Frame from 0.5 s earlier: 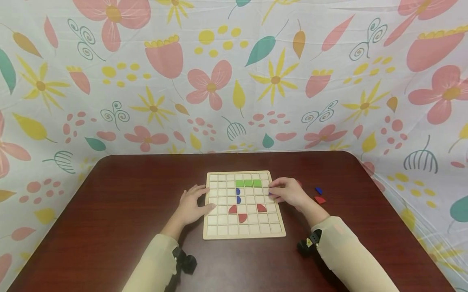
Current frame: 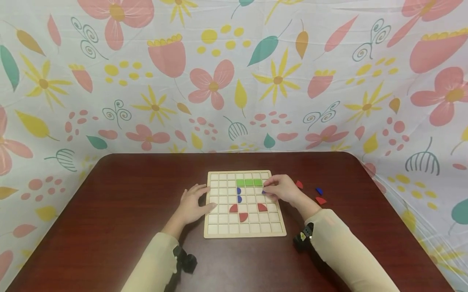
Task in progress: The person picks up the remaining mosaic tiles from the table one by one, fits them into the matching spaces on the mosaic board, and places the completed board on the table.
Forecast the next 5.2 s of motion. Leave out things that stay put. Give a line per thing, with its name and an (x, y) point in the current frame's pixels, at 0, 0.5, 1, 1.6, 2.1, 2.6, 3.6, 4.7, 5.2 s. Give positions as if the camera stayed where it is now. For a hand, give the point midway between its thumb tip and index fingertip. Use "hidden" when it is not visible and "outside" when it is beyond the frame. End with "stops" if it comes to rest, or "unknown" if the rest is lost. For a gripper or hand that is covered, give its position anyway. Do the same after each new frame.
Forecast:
right hand: (271, 188) (268, 188) (264, 189) (263, 188) (269, 184) (278, 183) (307, 180) (325, 187) (327, 191)

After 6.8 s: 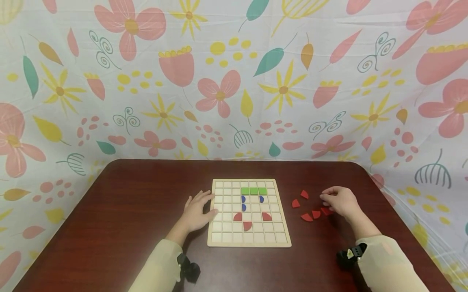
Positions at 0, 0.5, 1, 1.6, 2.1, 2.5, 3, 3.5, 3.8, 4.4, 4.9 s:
blue semicircle tile: (325, 203) (321, 202) (315, 201) (309, 202) (303, 202) (297, 202) (291, 203) (285, 205) (282, 205) (277, 205) (272, 205)
right hand: (329, 196) (325, 192) (321, 191) (314, 193) (309, 195) (304, 196) (298, 197) (292, 199) (288, 199) (284, 200) (279, 200)

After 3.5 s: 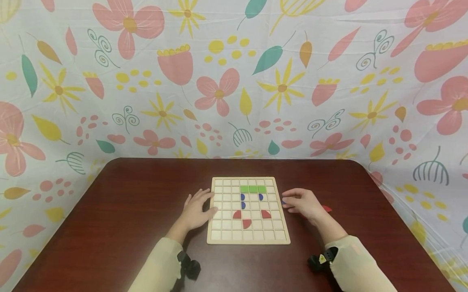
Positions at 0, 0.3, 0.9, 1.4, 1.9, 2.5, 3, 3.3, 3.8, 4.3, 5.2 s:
blue semicircle tile: (284, 203) (281, 203) (276, 203) (271, 203) (268, 204) (265, 205) stops
right hand: (291, 197) (287, 197) (283, 198) (278, 198) (275, 198) (271, 201) stops

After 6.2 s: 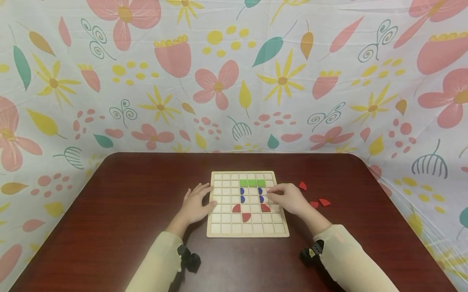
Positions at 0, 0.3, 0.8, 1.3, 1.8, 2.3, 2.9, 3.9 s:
right hand: (275, 194) (280, 193) (289, 191) (298, 187) (304, 185) (304, 187) (301, 192) (301, 195)

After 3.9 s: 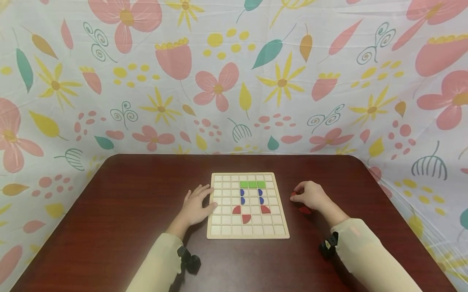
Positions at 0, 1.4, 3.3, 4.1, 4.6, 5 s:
red quarter-circle tile: (294, 195) (291, 196) (276, 199) (268, 200) (265, 201) (263, 203)
right hand: (301, 196) (296, 190) (283, 193) (276, 195) (272, 197) (270, 198)

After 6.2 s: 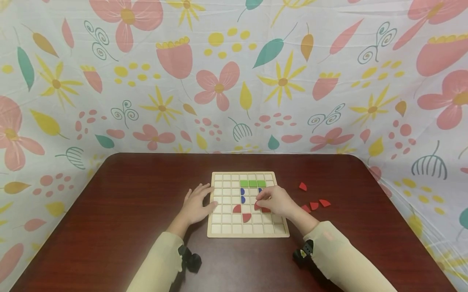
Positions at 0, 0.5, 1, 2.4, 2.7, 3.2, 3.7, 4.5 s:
right hand: (264, 202) (265, 206) (262, 208) (266, 203) (271, 201) (281, 197) (291, 194) (308, 182)

